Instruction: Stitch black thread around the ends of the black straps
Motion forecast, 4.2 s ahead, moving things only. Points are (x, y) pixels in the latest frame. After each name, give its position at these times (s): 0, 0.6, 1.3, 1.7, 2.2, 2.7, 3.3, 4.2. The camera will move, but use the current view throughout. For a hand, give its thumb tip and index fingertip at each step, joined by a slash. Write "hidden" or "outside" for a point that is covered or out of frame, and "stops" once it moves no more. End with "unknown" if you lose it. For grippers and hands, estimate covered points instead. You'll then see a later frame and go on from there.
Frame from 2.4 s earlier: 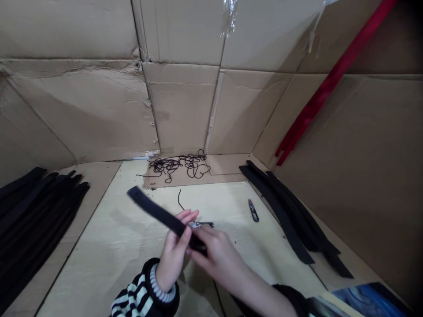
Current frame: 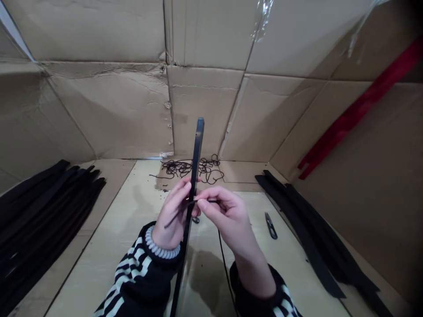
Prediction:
long curved black strap: (190, 207) (205, 185) (234, 188) (212, 177) (195, 177) (188, 179) (177, 179) (186, 192)
long black thread: (221, 247) (222, 235) (238, 216) (230, 228) (208, 194) (203, 189) (214, 217) (223, 222)
left hand: (191, 182)/(198, 178) (202, 181)/(203, 175) (224, 214)/(233, 195) (206, 184)/(209, 181) (195, 176)/(191, 174) (195, 180)/(191, 180) (191, 177)/(186, 180) (200, 194)/(186, 185)
right hand: (196, 201)/(197, 202) (205, 181)/(212, 197) (248, 170)/(238, 166) (213, 180)/(210, 178) (200, 188)/(199, 187) (205, 185)/(203, 189) (197, 187)/(197, 187) (196, 192)/(198, 201)

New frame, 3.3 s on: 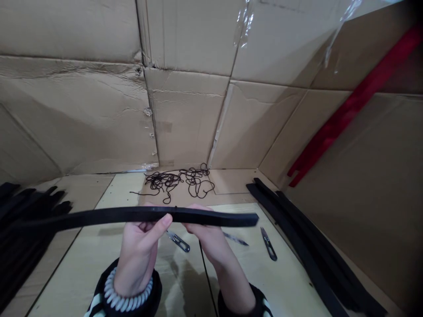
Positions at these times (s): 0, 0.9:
long curved black strap: (152, 214) (167, 226)
long black thread: (204, 262) (216, 266)
left hand: (171, 210)/(165, 212) (185, 230)/(167, 214)
right hand: (180, 218)/(181, 218) (179, 227)/(182, 239)

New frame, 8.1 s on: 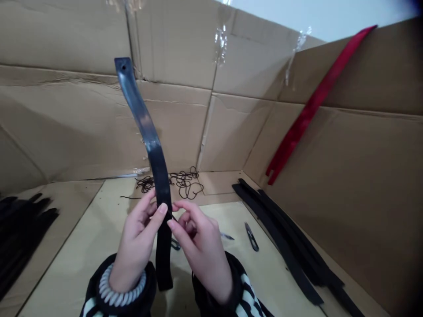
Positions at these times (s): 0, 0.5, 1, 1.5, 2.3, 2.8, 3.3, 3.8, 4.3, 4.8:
long curved black strap: (163, 189) (162, 195) (166, 202) (150, 203) (121, 211) (139, 194) (144, 194) (153, 199) (167, 208) (181, 203)
long black thread: (175, 220) (179, 218) (189, 227) (170, 209) (162, 221) (173, 206) (183, 211) (205, 252) (197, 236) (191, 205)
left hand: (168, 202)/(164, 186) (163, 198)/(163, 183) (169, 206)/(168, 186) (164, 207)/(155, 193) (159, 194)/(145, 195) (171, 201)/(155, 189) (172, 207)/(155, 186) (173, 214)/(158, 181) (176, 209)/(166, 180) (174, 200)/(175, 188)
right hand: (171, 219)/(170, 206) (166, 214)/(169, 216) (175, 222)/(172, 227) (167, 214)/(166, 220) (153, 215)/(147, 218) (174, 205)/(167, 202) (173, 209)/(173, 216) (175, 213)/(178, 217) (177, 220)/(174, 224) (180, 204)/(178, 207)

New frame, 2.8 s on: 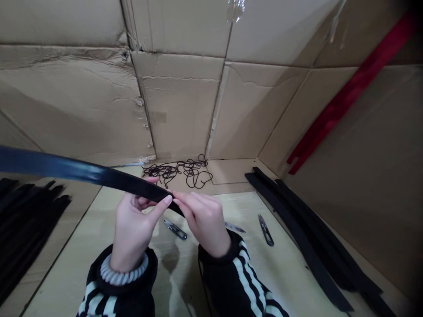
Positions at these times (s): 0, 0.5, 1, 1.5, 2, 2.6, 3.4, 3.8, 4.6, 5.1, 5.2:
long curved black strap: (135, 186) (142, 185) (151, 192) (165, 203) (184, 197) (203, 169) (199, 180) (200, 178) (213, 180) (205, 173) (204, 173)
long black thread: (175, 199) (187, 206) (212, 256) (202, 238) (196, 199) (203, 205) (219, 204) (194, 211) (208, 208) (200, 209) (223, 207)
left hand: (173, 194)/(156, 180) (173, 200)/(155, 176) (175, 209)/(158, 171) (176, 206)/(165, 170) (175, 193)/(178, 179) (178, 184)/(180, 216) (192, 191)/(198, 215) (179, 191)/(192, 241) (196, 202)/(197, 244) (195, 199)/(201, 236) (202, 197)/(209, 221)
right hand: (176, 199)/(169, 195) (176, 202)/(175, 210) (177, 208)/(181, 212) (177, 218)/(175, 222) (182, 199)/(180, 201) (187, 199)/(183, 201) (202, 193)/(203, 202) (194, 204)/(197, 211) (200, 209)/(185, 202) (201, 201)/(196, 204) (202, 197)/(201, 204)

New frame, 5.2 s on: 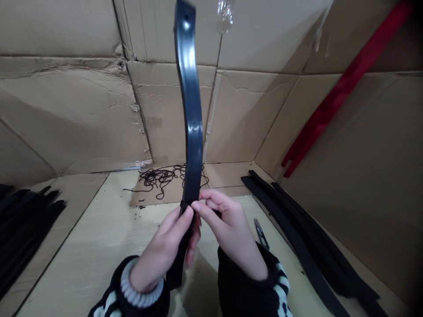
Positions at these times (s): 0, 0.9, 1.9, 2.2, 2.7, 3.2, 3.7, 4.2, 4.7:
long curved black strap: (193, 176) (192, 184) (208, 190) (199, 184) (196, 196) (194, 192) (213, 190) (170, 200) (152, 234)
long black thread: (210, 210) (206, 204) (193, 214) (193, 217) (194, 215) (210, 206) (200, 219) (167, 222) outside
left hand: (190, 200)/(198, 224) (185, 198)/(190, 219) (186, 200)/(195, 233) (185, 198)/(200, 241) (184, 199)/(196, 242) (193, 198)/(199, 223) (189, 204)/(208, 235) (156, 221)/(160, 254) (128, 280)/outside
right hand: (190, 200)/(190, 207) (193, 201)/(189, 201) (188, 212)/(183, 205) (190, 207)/(194, 217) (188, 212)/(184, 211) (189, 199)/(201, 204) (194, 208)/(198, 205) (167, 220)/(172, 228) (141, 276)/(148, 276)

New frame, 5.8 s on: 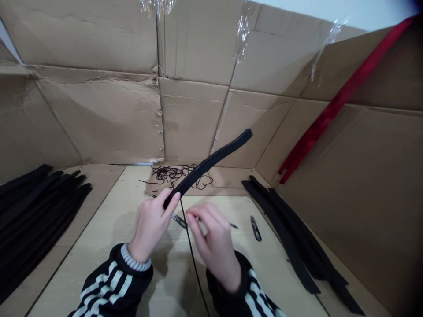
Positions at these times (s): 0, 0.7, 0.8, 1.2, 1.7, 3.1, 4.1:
long curved black strap: (188, 181) (216, 195) (215, 186) (207, 190) (221, 185) (215, 187) (207, 186)
long black thread: (194, 260) (224, 203) (227, 202) (221, 196) (230, 193) (228, 197) (222, 199)
left hand: (178, 195)/(172, 205) (196, 207)/(199, 236) (196, 205)/(200, 236) (193, 200)/(194, 229) (193, 221)/(192, 244) (198, 247)/(186, 243) (210, 262)/(194, 269)
right hand: (187, 214)/(183, 214) (219, 191)/(198, 200) (215, 184)/(201, 200) (209, 175)/(202, 184) (219, 179)/(217, 187) (207, 174)/(210, 185) (204, 185)/(206, 195)

